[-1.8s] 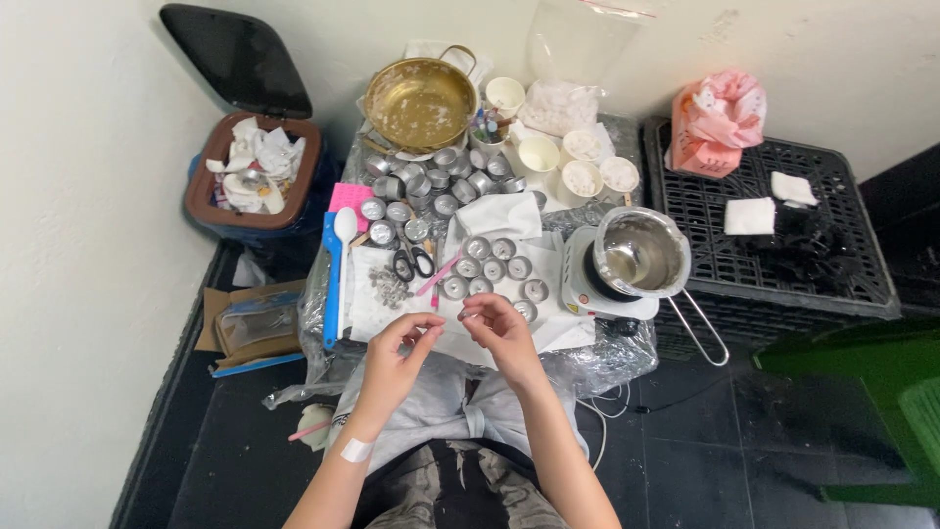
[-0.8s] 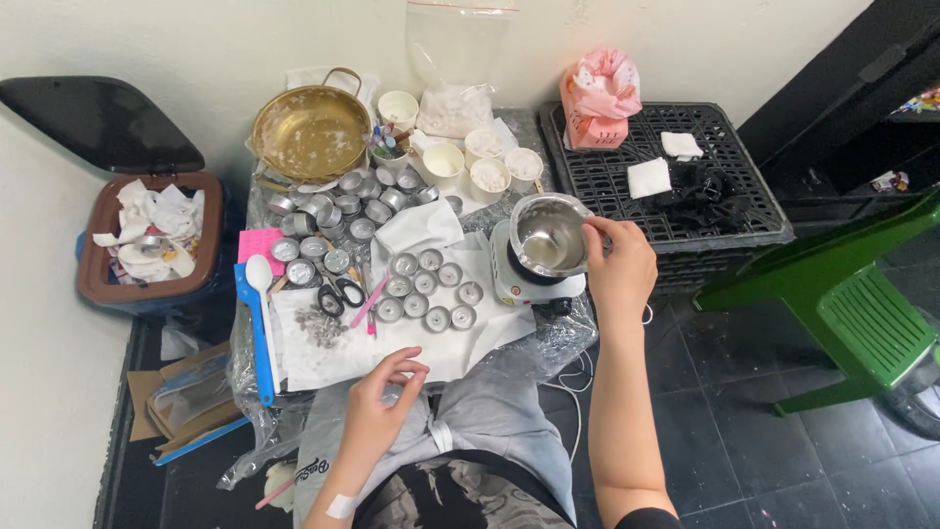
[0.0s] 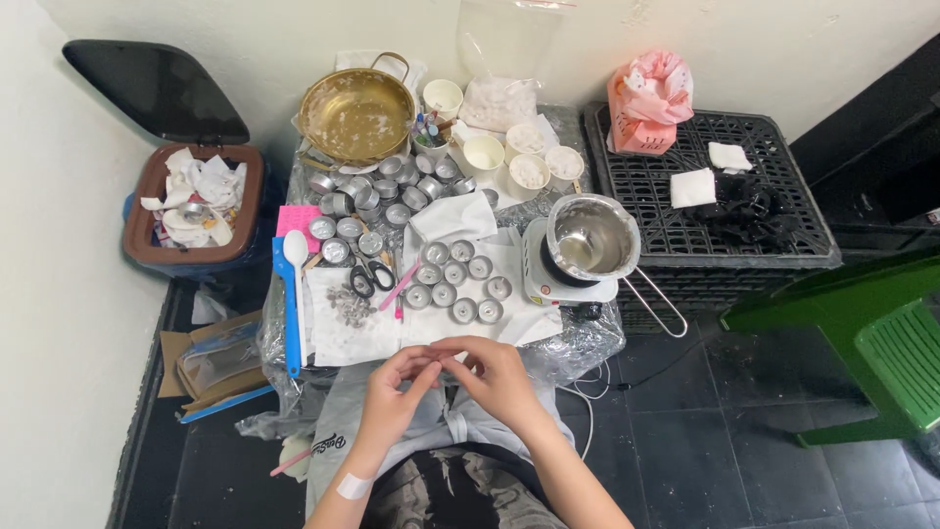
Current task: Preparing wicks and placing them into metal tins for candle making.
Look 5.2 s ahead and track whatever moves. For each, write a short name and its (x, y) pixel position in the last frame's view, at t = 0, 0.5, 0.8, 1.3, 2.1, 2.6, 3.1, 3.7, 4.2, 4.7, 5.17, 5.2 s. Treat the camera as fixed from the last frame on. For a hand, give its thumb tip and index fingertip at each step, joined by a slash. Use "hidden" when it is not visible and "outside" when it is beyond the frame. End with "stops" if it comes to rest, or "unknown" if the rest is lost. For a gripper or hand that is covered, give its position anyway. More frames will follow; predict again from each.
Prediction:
small candle wick with metal tab: (439, 360) (442, 353) (453, 311) (437, 250) (434, 255) hidden hidden hidden hidden hidden hidden hidden
steel melting pot with wire handle: (593, 238) (593, 238) (593, 238) (593, 238) (593, 238) (593, 238) (593, 238) (622, 239) (651, 223) (633, 236) (619, 241) (618, 242)
left hand: (437, 368)/(437, 353) (435, 360)/(438, 347) (430, 359)/(434, 340) (415, 369)/(419, 351) (410, 370)/(413, 361) (412, 373)/(412, 363) (403, 376)/(418, 379) (436, 342)/(449, 349) (557, 325)/(566, 312) (524, 310)/(528, 322) (496, 304)/(505, 318) (496, 303)/(505, 317)
right hand: (444, 363)/(432, 349) (454, 356)/(452, 351) (465, 314)/(463, 309) (444, 255)/(442, 253) (442, 257)/(440, 258) (436, 256)/(440, 249) (501, 291)/(494, 266) (695, 337)/(695, 328) (609, 335)/(602, 329) (608, 326)/(631, 323) (606, 328)/(618, 327) (608, 327)/(617, 328)

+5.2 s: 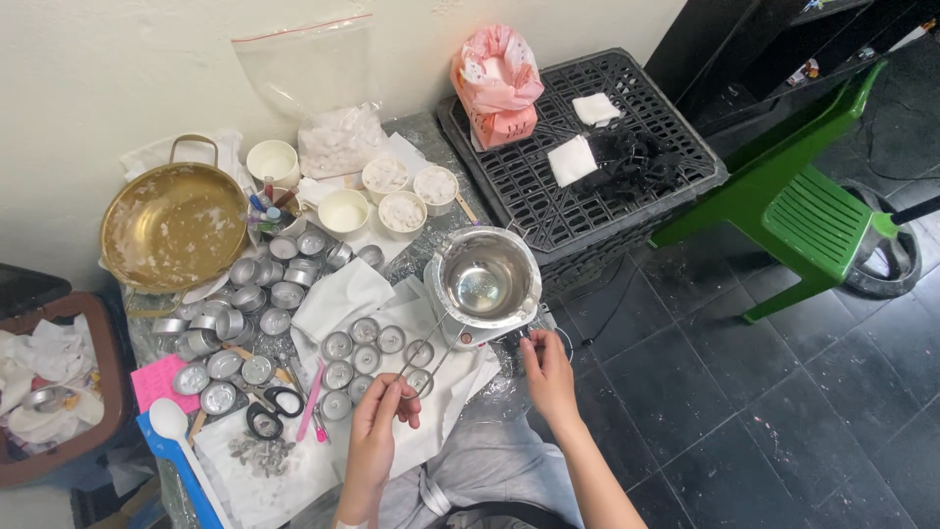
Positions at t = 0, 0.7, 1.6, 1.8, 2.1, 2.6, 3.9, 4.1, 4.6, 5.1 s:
paper cup of white wax flakes: (402, 215) (402, 215) (402, 215) (402, 215) (402, 215) (402, 215) (270, 440) (218, 521) outside (252, 521)
left hand: (394, 385)/(410, 394) (403, 400)/(411, 392) (397, 396)/(408, 394) (396, 397)/(407, 394) (376, 401)/(387, 396) (404, 249)/(370, 218) (299, 463)/(226, 437) outside/(177, 525) outside (293, 525)/(205, 522)
right hand: (522, 344)/(532, 337) (510, 350)/(529, 344) (515, 343)/(525, 338) (514, 344)/(522, 339) (514, 348)/(522, 345) (514, 349)/(527, 335) (535, 387)/(541, 384) (363, 468)/(359, 449) (290, 479)/(286, 474) (295, 461)/(284, 447)

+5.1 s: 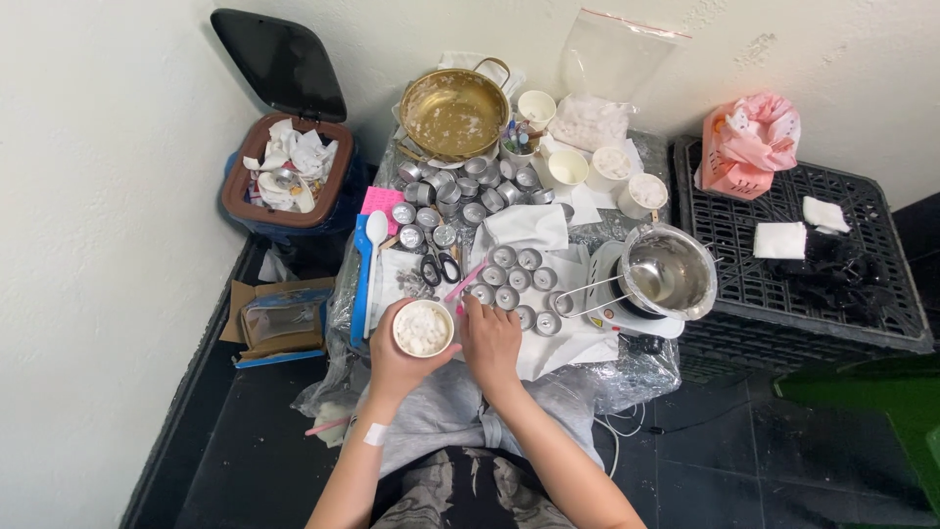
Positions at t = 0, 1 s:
right hand: (465, 314)/(466, 299) (495, 292)/(502, 288)

